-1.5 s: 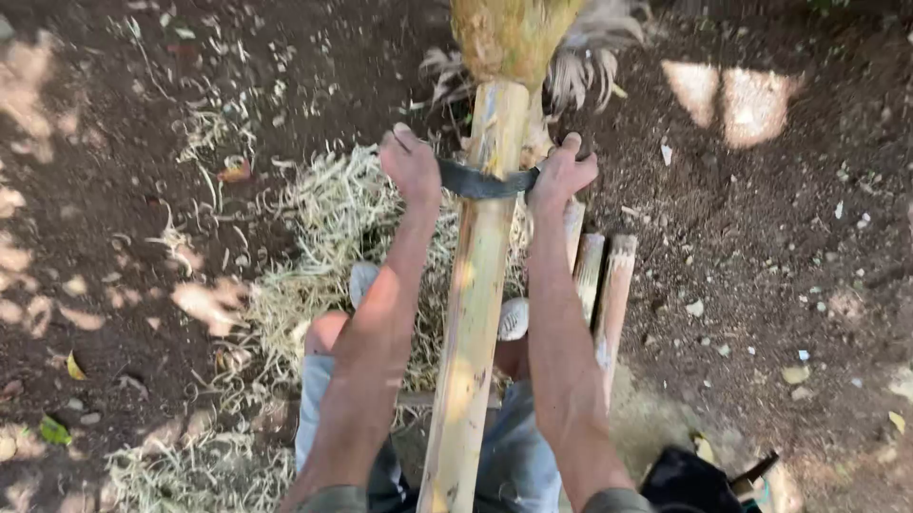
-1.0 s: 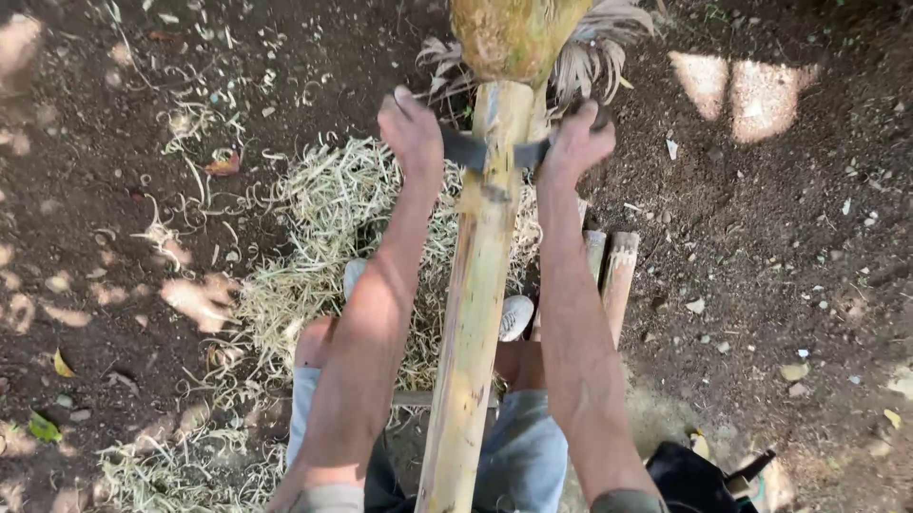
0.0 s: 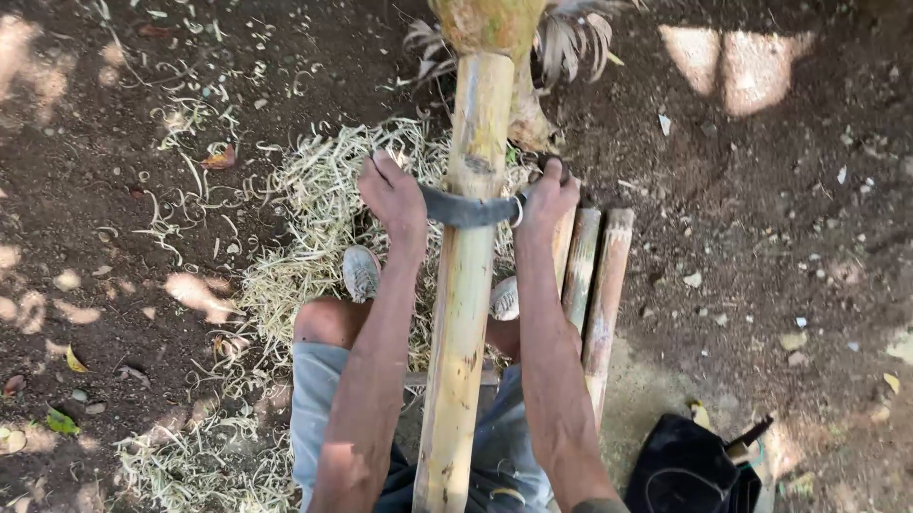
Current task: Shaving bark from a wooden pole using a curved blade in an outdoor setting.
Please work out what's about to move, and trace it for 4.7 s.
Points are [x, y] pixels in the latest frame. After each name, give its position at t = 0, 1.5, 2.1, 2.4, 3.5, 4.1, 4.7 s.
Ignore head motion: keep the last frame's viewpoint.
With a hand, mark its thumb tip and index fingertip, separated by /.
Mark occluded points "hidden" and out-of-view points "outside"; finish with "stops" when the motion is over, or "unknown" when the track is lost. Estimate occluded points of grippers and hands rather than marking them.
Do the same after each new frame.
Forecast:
curved sickle blade: [474, 212] [478, 180] [478, 166] [473, 228] [474, 219] [475, 170] [470, 225]
left hand: [379, 154]/[396, 175] [383, 111]/[397, 131] [390, 99]/[403, 120] [383, 170]/[403, 182] [380, 154]/[398, 169] [382, 107]/[399, 124] [382, 167]/[402, 181]
right hand: [554, 161]/[546, 166] [571, 128]/[563, 131] [575, 108]/[566, 113] [556, 167]/[549, 169] [554, 166]/[548, 168] [559, 112]/[551, 119] [550, 172]/[544, 174]

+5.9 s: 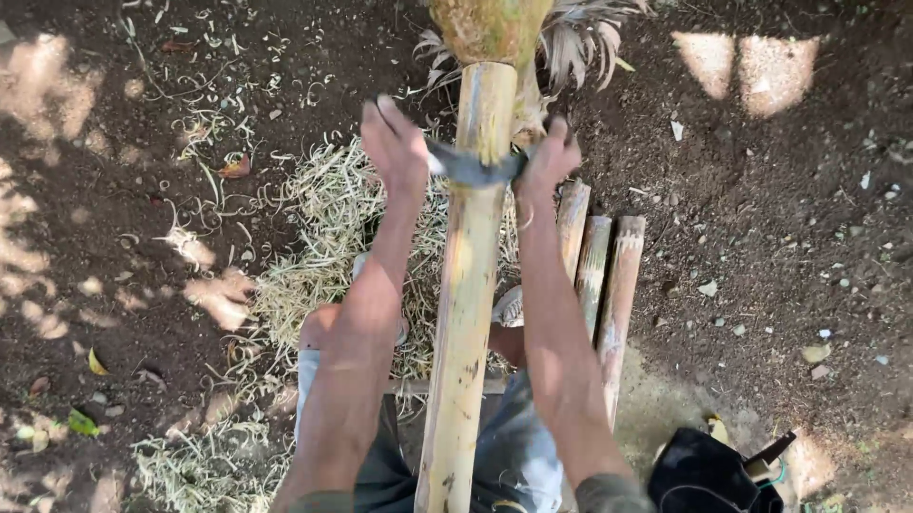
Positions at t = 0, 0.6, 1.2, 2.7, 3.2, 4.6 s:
curved sickle blade: [476, 171] [461, 268] [456, 310] [461, 304] [458, 315] [486, 222]
long pale shaved bamboo pole: [468, 296] [468, 296] [474, 332] [480, 341] [483, 333] [487, 307]
left hand: [385, 99]/[401, 117] [395, 280]/[404, 295] [480, 451]/[465, 394] [479, 458]/[483, 416] [468, 455]/[480, 416] [413, 200]/[433, 212]
right hand: [554, 122]/[547, 121] [548, 214]/[539, 216] [544, 249]/[540, 250] [544, 237]/[541, 241] [534, 245]/[535, 246] [573, 154]/[578, 160]

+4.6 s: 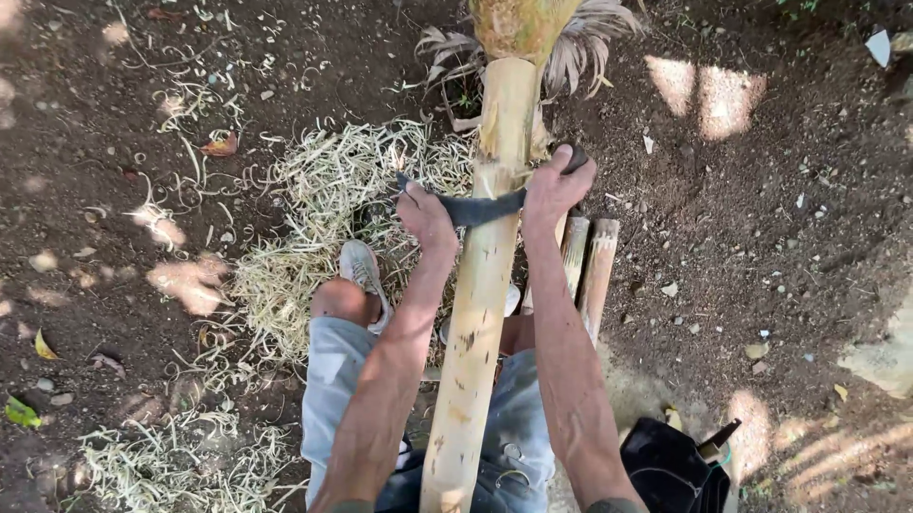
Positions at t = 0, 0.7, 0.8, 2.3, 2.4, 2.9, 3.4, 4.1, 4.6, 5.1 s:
curved sickle blade: [482, 209] [487, 182] [490, 170] [485, 233] [489, 214] [487, 156] [491, 201] [481, 246] [485, 207] [490, 188]
left hand: [413, 184]/[431, 198] [414, 160]/[430, 169] [412, 138]/[427, 153] [411, 200]/[425, 211] [413, 186]/[428, 198] [415, 137]/[428, 149] [416, 173]/[432, 186] [406, 215]/[421, 224] [414, 175]/[425, 182] [418, 157]/[430, 168]
right hand: [567, 151]/[570, 157] [572, 120]/[572, 124] [575, 98]/[575, 107] [562, 169]/[562, 172] [568, 157]/[568, 162] [566, 89]/[579, 99] [575, 136]/[575, 141] [556, 188]/[557, 194] [566, 154]/[565, 156] [572, 130]/[569, 138]

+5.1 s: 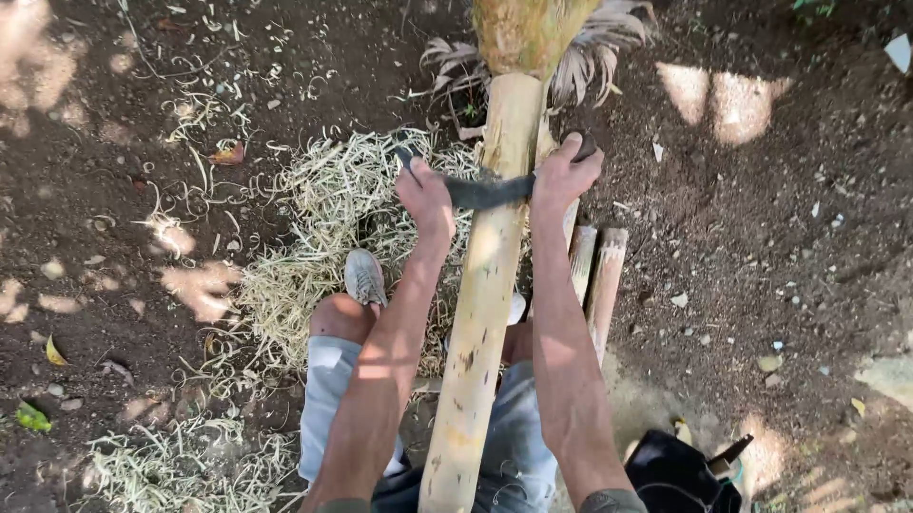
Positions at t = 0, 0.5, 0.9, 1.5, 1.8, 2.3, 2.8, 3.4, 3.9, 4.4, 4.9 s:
curved sickle blade: [492, 192] [492, 197] [489, 165] [501, 155] [490, 206] [489, 193] [488, 181] [489, 194] [493, 190] [497, 164] [487, 255]
left hand: [419, 160]/[431, 172] [417, 166]/[432, 181] [418, 148]/[422, 155] [426, 113]/[438, 125] [421, 172]/[434, 179] [415, 156]/[427, 170] [413, 140]/[427, 155] [413, 156]/[429, 167] [415, 145]/[430, 160] [426, 114]/[437, 128] [422, 201]/[433, 217]
right hand: [577, 134]/[574, 141] [581, 138]/[586, 146] [580, 99]/[582, 105] [591, 98]/[594, 113] [571, 153]/[572, 160] [572, 143]/[565, 151] [577, 138]/[574, 148] [572, 150]/[564, 156] [578, 144]/[568, 150] [585, 114]/[585, 128] [565, 204]/[554, 211]

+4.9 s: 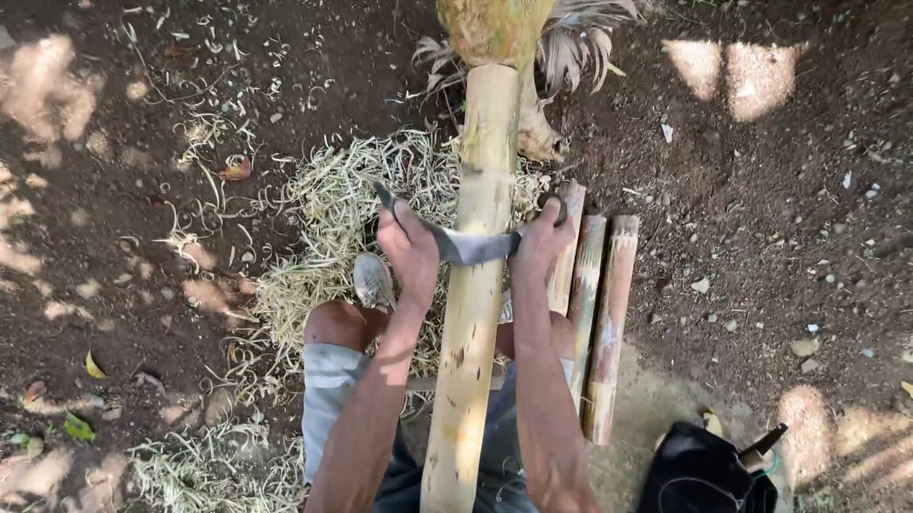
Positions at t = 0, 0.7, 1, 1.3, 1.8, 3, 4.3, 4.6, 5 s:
curved sickle blade: [475, 249] [479, 218] [486, 179] [483, 242] [478, 268] [504, 231] [499, 200] [493, 172] [491, 214]
left hand: [403, 200]/[415, 215] [408, 171]/[422, 183] [414, 126]/[421, 142] [409, 199]/[422, 208] [400, 236]/[417, 246] [421, 227]/[422, 237] [463, 198]/[466, 191] [467, 173]/[465, 168] [467, 214]/[460, 213]
right hand: [554, 194]/[544, 202] [563, 176]/[553, 171] [567, 136]/[553, 146] [568, 190]/[564, 187] [562, 205]/[557, 207] [538, 254]/[545, 243] [506, 219]/[522, 185] [497, 194]/[513, 159] [497, 234]/[513, 203]

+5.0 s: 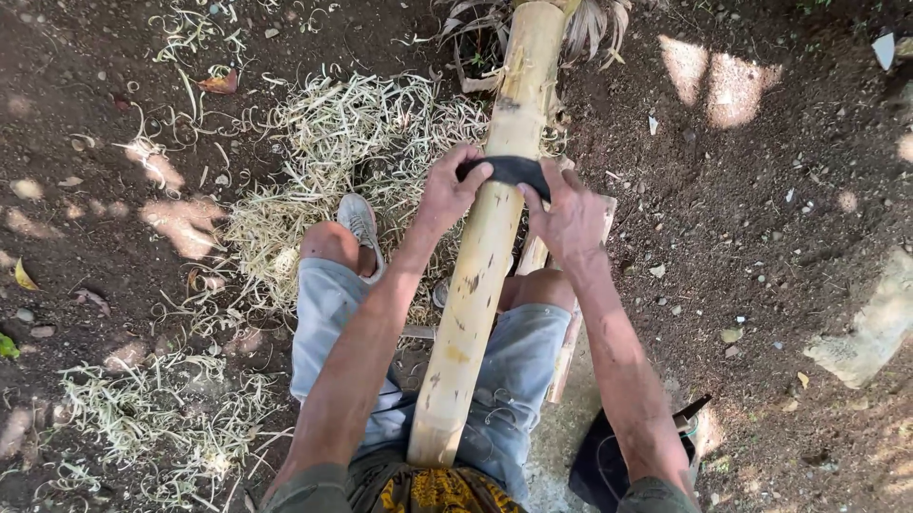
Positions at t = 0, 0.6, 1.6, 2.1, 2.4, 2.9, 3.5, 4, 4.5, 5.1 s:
curved sickle blade: [516, 170] [512, 252] [496, 232] [487, 249] [503, 240] [502, 245] [518, 136] [512, 183] [522, 183] [528, 187]
long pale shaved bamboo pole: [488, 238] [488, 238] [488, 238] [490, 263] [488, 278] [485, 266] [481, 252] stops
left hand: [491, 168]/[483, 166] [468, 242]/[461, 240] [441, 223]/[439, 222] [455, 391]/[461, 347] [482, 411]/[467, 365] [464, 379]/[444, 338] [465, 134]/[459, 133] [459, 181]/[445, 164] [480, 181]/[460, 188] [481, 186]/[460, 180]
right hand: [522, 189]/[543, 160] [540, 293]/[556, 270] [538, 279]/[550, 259] [530, 315]/[538, 303] [547, 317]/[549, 298] [546, 300]/[558, 288] [552, 177]/[565, 171] [544, 226]/[562, 216] [554, 222]/[568, 218] [553, 224]/[567, 223]

